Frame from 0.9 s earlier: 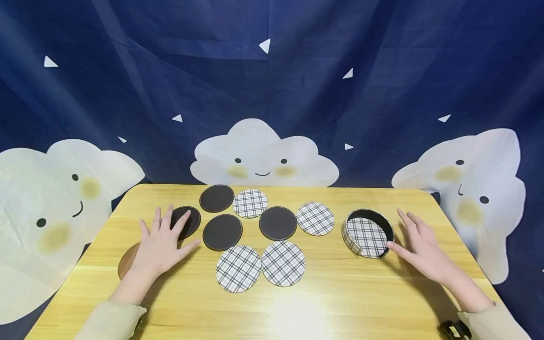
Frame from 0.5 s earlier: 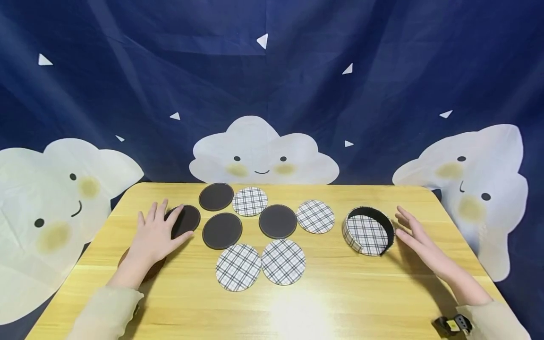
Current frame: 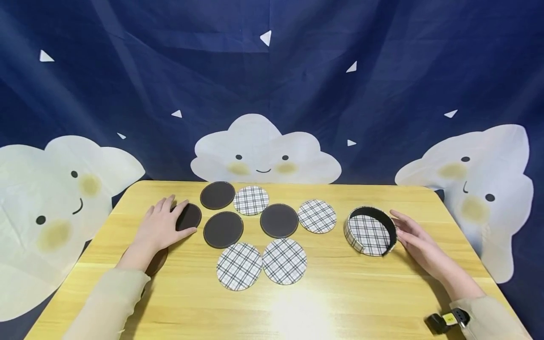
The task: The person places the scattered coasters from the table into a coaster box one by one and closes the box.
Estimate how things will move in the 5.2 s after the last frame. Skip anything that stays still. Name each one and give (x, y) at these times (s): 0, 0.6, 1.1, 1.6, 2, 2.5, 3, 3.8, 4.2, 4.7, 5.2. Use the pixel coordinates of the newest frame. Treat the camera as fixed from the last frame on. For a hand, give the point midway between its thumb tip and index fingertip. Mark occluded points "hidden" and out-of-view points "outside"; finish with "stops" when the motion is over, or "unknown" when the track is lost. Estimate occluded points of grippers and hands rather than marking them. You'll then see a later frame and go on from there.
black round coaster: (184, 220) (184, 218) (185, 218) (202, 214) (221, 212) (250, 208) (288, 207) (348, 216) (368, 224) (371, 229) (371, 233)
left hand: (188, 216) (194, 216) (195, 215) (211, 212) (232, 211) (262, 210) (301, 211) (363, 224) (382, 231) (385, 238) (384, 239)

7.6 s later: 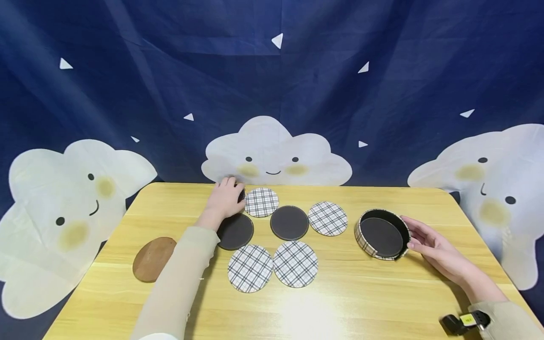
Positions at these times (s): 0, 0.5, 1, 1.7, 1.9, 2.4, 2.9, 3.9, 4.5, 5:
black round coaster: (228, 196) (228, 195) (228, 195) (227, 197) (227, 196) (236, 195) (254, 194) (303, 207) (338, 215) (361, 221)
left hand: (243, 193) (236, 192) (237, 193) (236, 194) (236, 194) (246, 195) (265, 195) (316, 210) (350, 220) (374, 228)

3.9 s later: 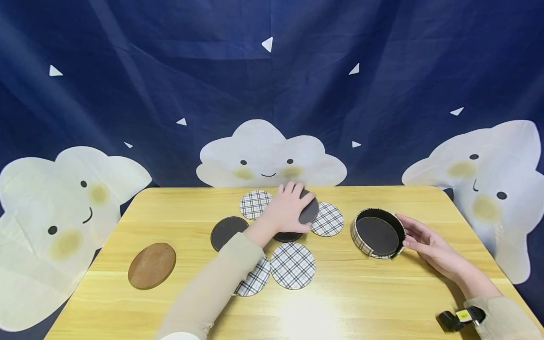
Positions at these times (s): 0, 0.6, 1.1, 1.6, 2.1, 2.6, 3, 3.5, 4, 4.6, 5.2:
black round coaster: (299, 208) (333, 215) (356, 221) (373, 227) (378, 229) (379, 233) stops
left hand: (312, 211) (346, 220) (369, 227) (386, 234) (394, 237) (394, 240) (394, 240) (384, 233) (355, 224) (317, 213) (284, 203)

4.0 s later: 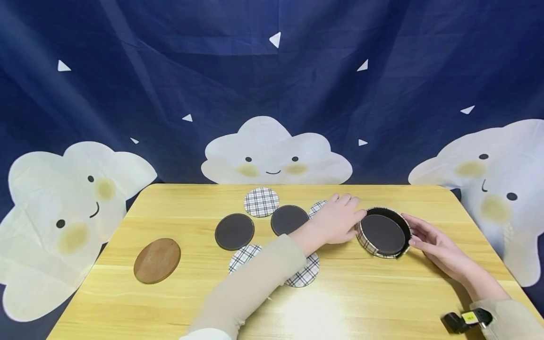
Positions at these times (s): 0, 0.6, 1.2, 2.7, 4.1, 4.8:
white plaid round coaster: (261, 202) (261, 202) (261, 202) (262, 202) (283, 200) (320, 209)
left hand: (360, 223) (321, 211) (289, 201) (271, 203) (295, 206) (332, 216)

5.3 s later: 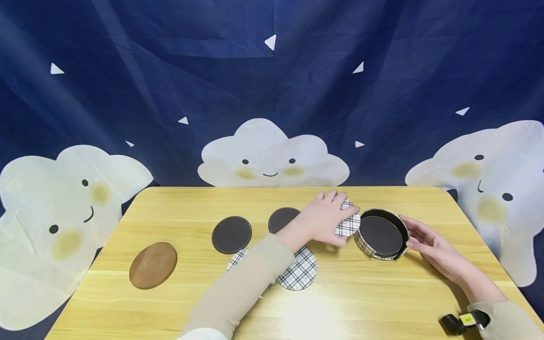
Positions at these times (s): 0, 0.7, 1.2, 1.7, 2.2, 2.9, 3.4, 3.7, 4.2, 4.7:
white plaid round coaster: (340, 217) (366, 225) (377, 228) (382, 232) stops
left hand: (352, 225) (379, 235) (393, 239) (400, 241) (398, 242) (396, 242) (385, 238) (371, 235) (344, 231) (316, 229)

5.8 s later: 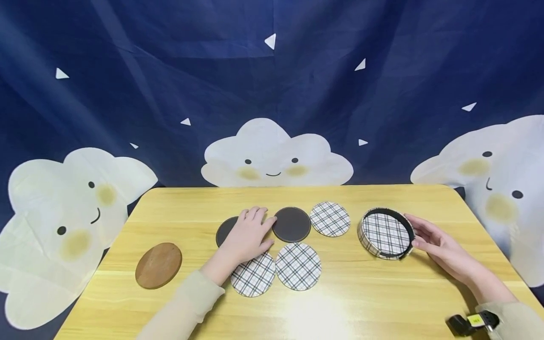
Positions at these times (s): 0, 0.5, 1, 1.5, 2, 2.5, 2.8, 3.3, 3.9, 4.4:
black round coaster: (235, 235) (235, 234) (236, 234) (233, 232) (232, 232) (242, 229) (251, 226) (270, 220) (301, 219) (329, 220)
left hand: (273, 230) (259, 231) (249, 232) (246, 230) (245, 231) (254, 230) (264, 227) (284, 224) (316, 224) (344, 224)

